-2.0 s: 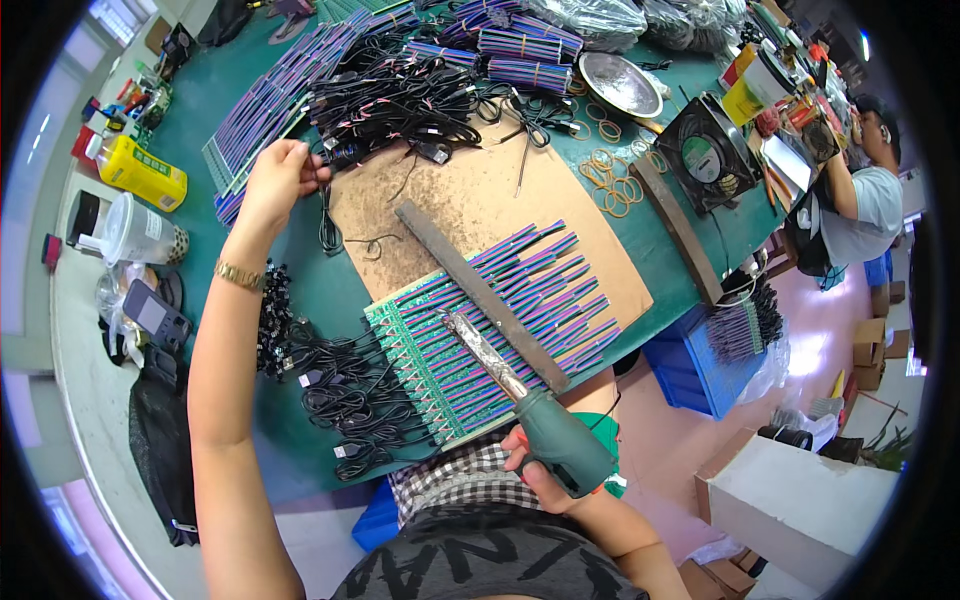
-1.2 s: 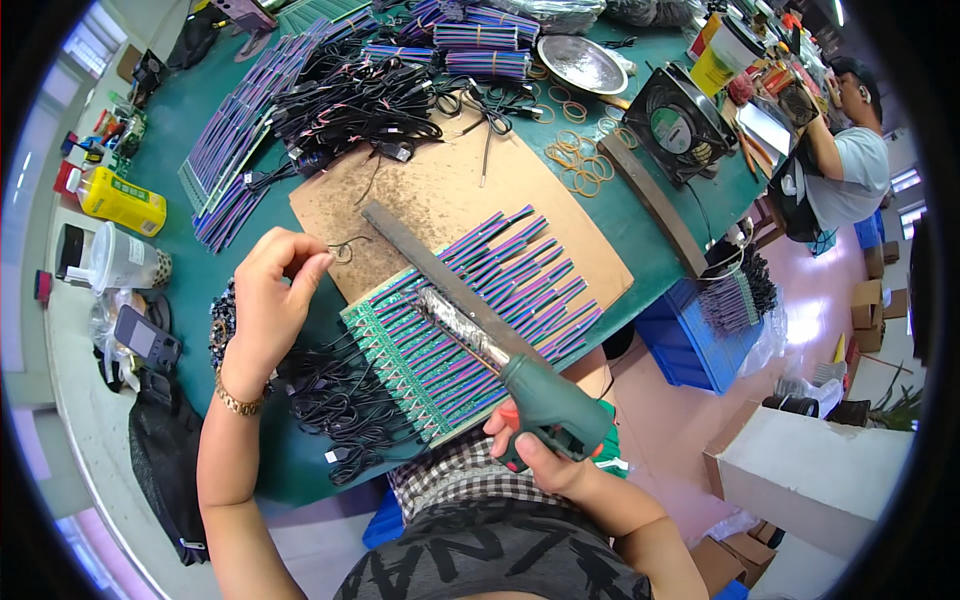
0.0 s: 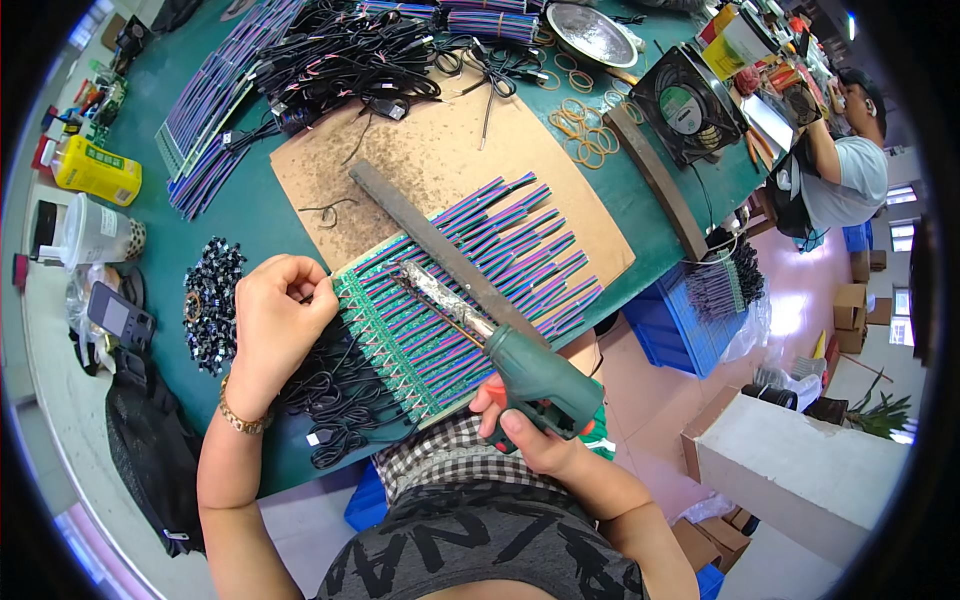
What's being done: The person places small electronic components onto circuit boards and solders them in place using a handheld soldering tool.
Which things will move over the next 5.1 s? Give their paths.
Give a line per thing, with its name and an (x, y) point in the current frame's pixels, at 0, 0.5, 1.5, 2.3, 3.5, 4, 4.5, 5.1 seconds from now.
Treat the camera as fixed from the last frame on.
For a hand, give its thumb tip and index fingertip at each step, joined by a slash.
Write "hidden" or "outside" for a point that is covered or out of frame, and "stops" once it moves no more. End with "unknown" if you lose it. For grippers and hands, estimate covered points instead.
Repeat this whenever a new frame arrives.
green soldering gun: (519, 361) (496, 367) (478, 384) (481, 378) (451, 372) (499, 368) (546, 371) (609, 409)
coiled black USB cable: (322, 345) (329, 354) (334, 355) (330, 353) hidden (321, 344) (318, 338) (286, 324)
right hand: (495, 420)/(483, 380) (484, 423)/(469, 378) (459, 437)/(461, 406) (464, 441)/(454, 405) (454, 435)/(450, 404) (478, 440)/(471, 399) (511, 435)/(505, 385) (566, 458)/(570, 408)

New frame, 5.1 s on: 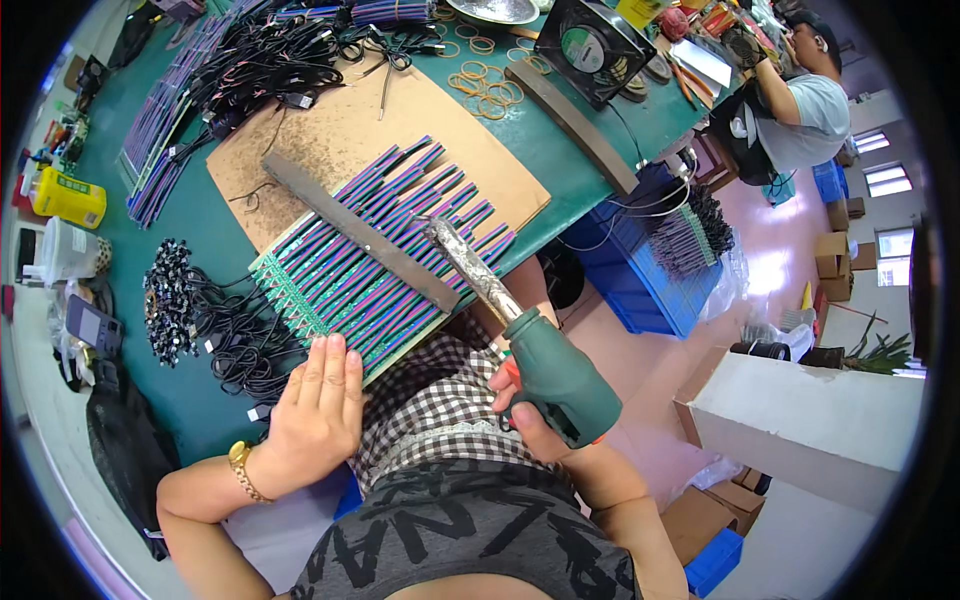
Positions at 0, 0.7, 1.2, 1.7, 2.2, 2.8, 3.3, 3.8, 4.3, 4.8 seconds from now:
green soldering gun: (543, 355) (534, 354) (497, 291) (534, 251) (546, 293) (586, 289) (572, 259) (553, 272) stops
circuit board panel with ribbon wires and black cables: (333, 297) (336, 323) (332, 329) (225, 338) (208, 572) (374, 555) (359, 565) (359, 565) hidden hidden
long metal weight bar: (360, 232) (360, 232) (352, 243) (370, 227) (379, 238) (391, 219) (373, 232) (357, 241) (347, 229) (331, 220)
left hand: (349, 395)/(345, 355) (330, 408)/(343, 379) (283, 298)/(267, 266) (160, 330)/(130, 312) (236, 478)/(237, 471) (376, 524)/(376, 526) (369, 517)/(371, 523) (265, 276)/(261, 252) (342, 358)/(319, 288) (261, 278)/(249, 247)
right hand: (504, 413)/(500, 358) (506, 412)/(507, 356) (452, 333)/(483, 292) (472, 282)/(488, 277) (474, 324)/(491, 293) (529, 311)/(555, 259) (544, 286)/(537, 242) (496, 314)/(515, 262) (488, 296)/(513, 240) (485, 306)/(516, 255)

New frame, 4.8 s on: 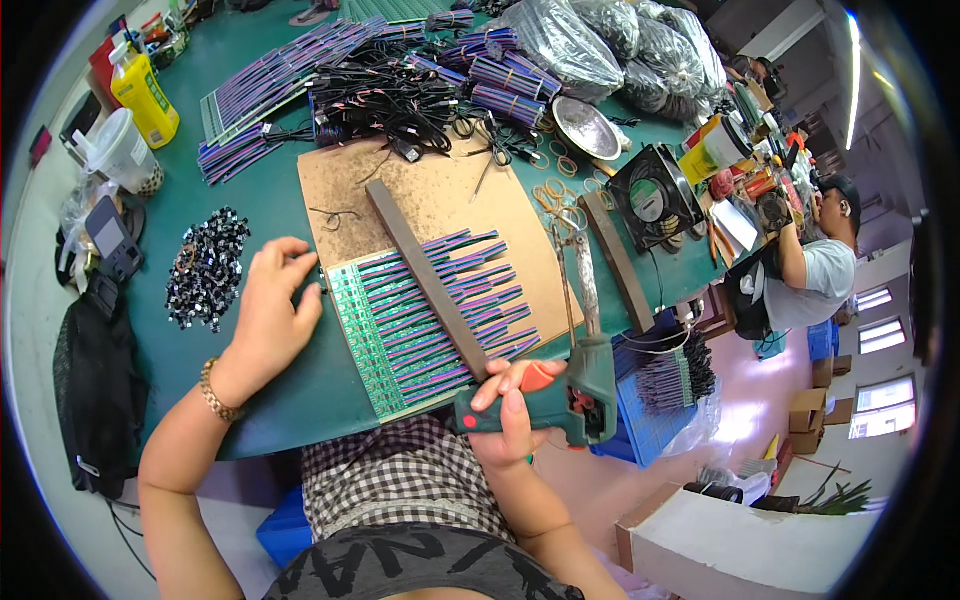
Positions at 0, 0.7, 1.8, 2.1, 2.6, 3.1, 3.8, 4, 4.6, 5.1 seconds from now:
green soldering gun: (579, 378) (536, 402) (453, 349) (483, 393) (486, 508) (443, 511) (450, 516) stops
circuit board panel with ribbon wires: (398, 331) (398, 331) (379, 323) stops
small black electronic component: (322, 283) (301, 260) (344, 365) (352, 404) stops
left hand: (308, 290)/(310, 258) (294, 282)/(294, 270) (329, 365)/(336, 360) (335, 405)/(345, 400) (330, 407)/(341, 400) stops
right hand: (511, 392)/(548, 359) (464, 442)/(493, 398) (403, 406)/(408, 360) (434, 447)/(439, 407) (447, 525)/(444, 504) (412, 534)/(411, 504) (421, 539)/(423, 511) (427, 527)/(425, 506) (419, 542)/(421, 516) (426, 540)/(426, 515)

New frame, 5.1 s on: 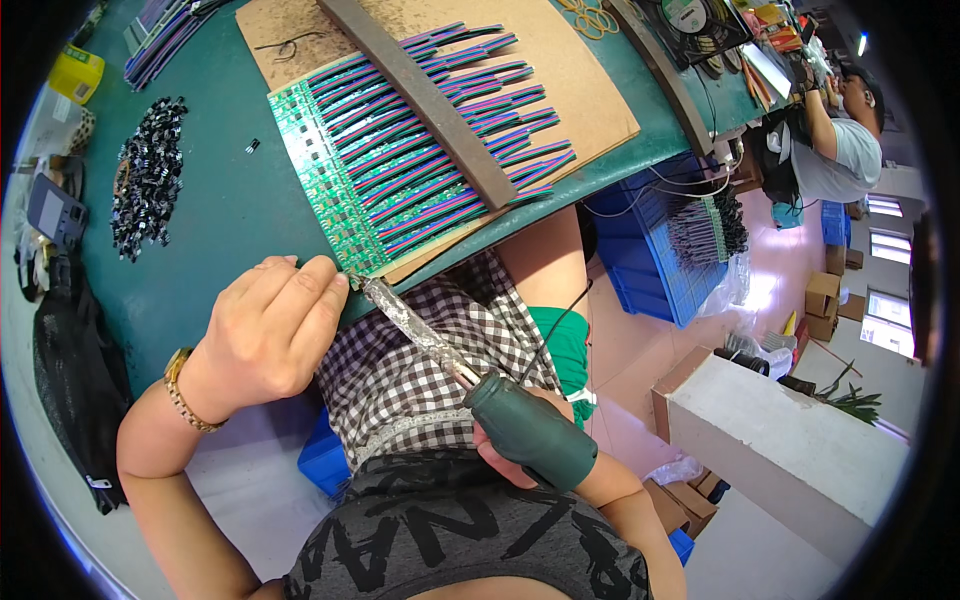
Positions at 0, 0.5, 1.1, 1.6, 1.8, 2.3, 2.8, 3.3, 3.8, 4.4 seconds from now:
green soldering gun: (504, 411) (501, 410) (511, 414) (501, 412) (514, 412) (567, 378) (729, 368) (532, 369) (512, 388) (504, 394)
small black electronic component: (252, 145) (252, 145) (252, 145) (252, 145) (252, 145) (252, 145) (257, 153) (337, 254) (337, 263) (340, 267)
left hand: (327, 302)/(331, 277) (324, 306)/(332, 277) (323, 301)/(330, 278) (324, 298)/(330, 278) (323, 296)/(333, 276) (321, 292)/(335, 278) (244, 159)/(249, 144) (318, 266)/(329, 250) (318, 282)/(325, 265) (312, 294)/(324, 266)
right hand: (479, 444)/(474, 411) (479, 449)/(469, 414) (483, 459)/(471, 412) (474, 450)/(468, 410) (479, 449)/(473, 410) (524, 415)/(524, 376) (666, 399)/(688, 346) (506, 394)/(496, 389) (479, 416)/(471, 395) (478, 417)/(472, 389)

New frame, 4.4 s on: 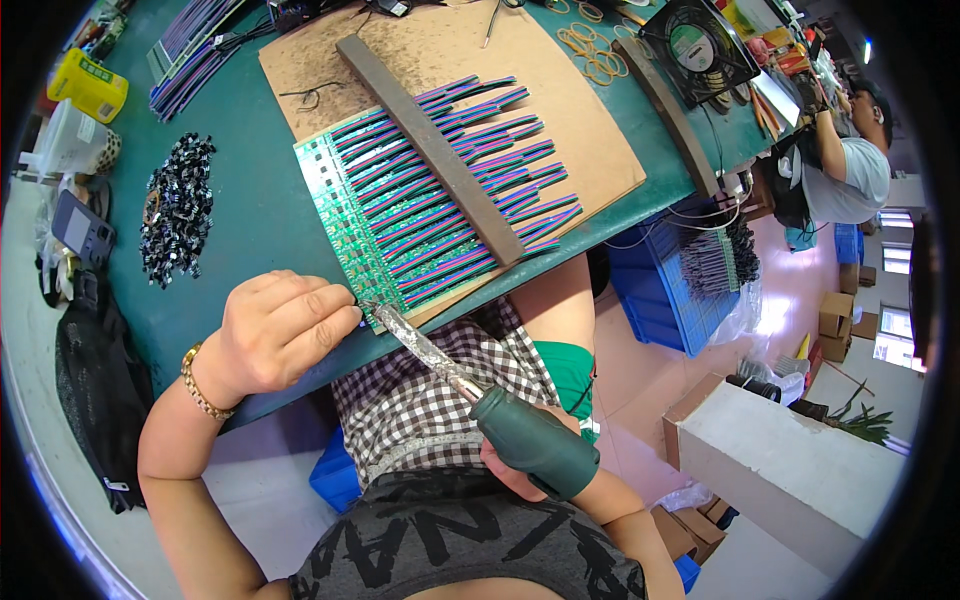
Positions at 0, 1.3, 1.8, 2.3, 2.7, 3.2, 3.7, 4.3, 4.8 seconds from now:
green soldering gun: (510, 424) (512, 425) (520, 430) (521, 436) (514, 431) (521, 436) (525, 431) (530, 432) (513, 427)
right hand: (485, 445)/(480, 419) (485, 462)/(481, 429) (492, 472)/(487, 432) (491, 478)/(492, 431) (488, 474)/(483, 431) (490, 476)/(489, 431) (493, 455)/(491, 435) (504, 452)/(496, 439) (490, 465)/(484, 434)

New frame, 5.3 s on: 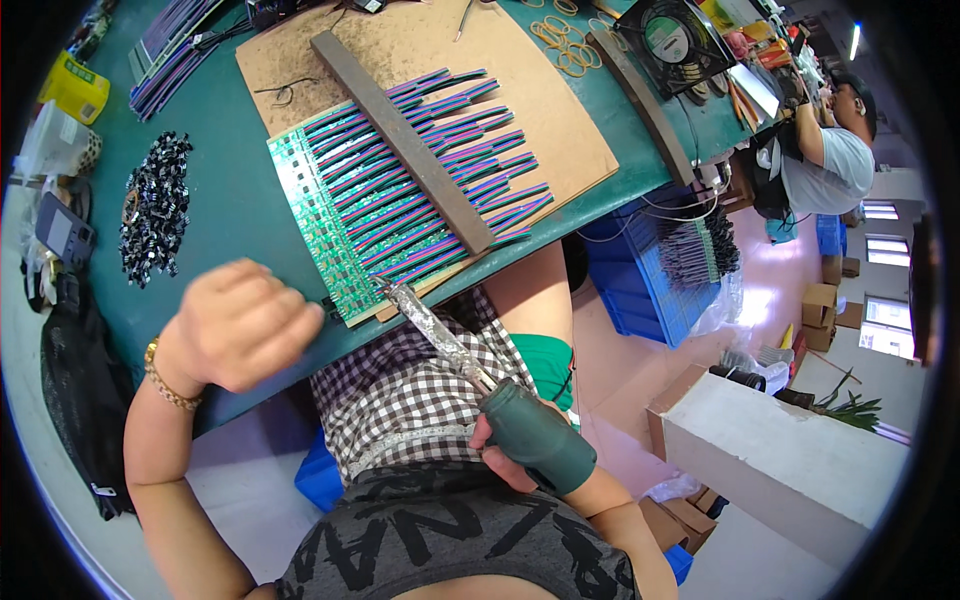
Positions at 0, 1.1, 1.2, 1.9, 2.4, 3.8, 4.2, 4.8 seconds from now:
green soldering gun: (516, 418) (519, 393) (518, 392) (521, 387) (505, 388) (472, 404) (467, 407) (468, 414)
small black electronic component: hidden (251, 202) (265, 212) (295, 275) (326, 283) stops
left hand: (286, 307)/(299, 296) (227, 213)/(236, 193) (247, 229)/(258, 206) (284, 282)/(284, 271) (308, 287)/(323, 277) (309, 298)/(316, 287) stops
right hand: (482, 445)/(477, 432) (485, 420)/(483, 408) (485, 421)/(484, 408) (488, 406)/(485, 392) (477, 414)/(474, 407) (448, 446)/(442, 412) (444, 445)/(443, 409) (450, 438)/(449, 410)

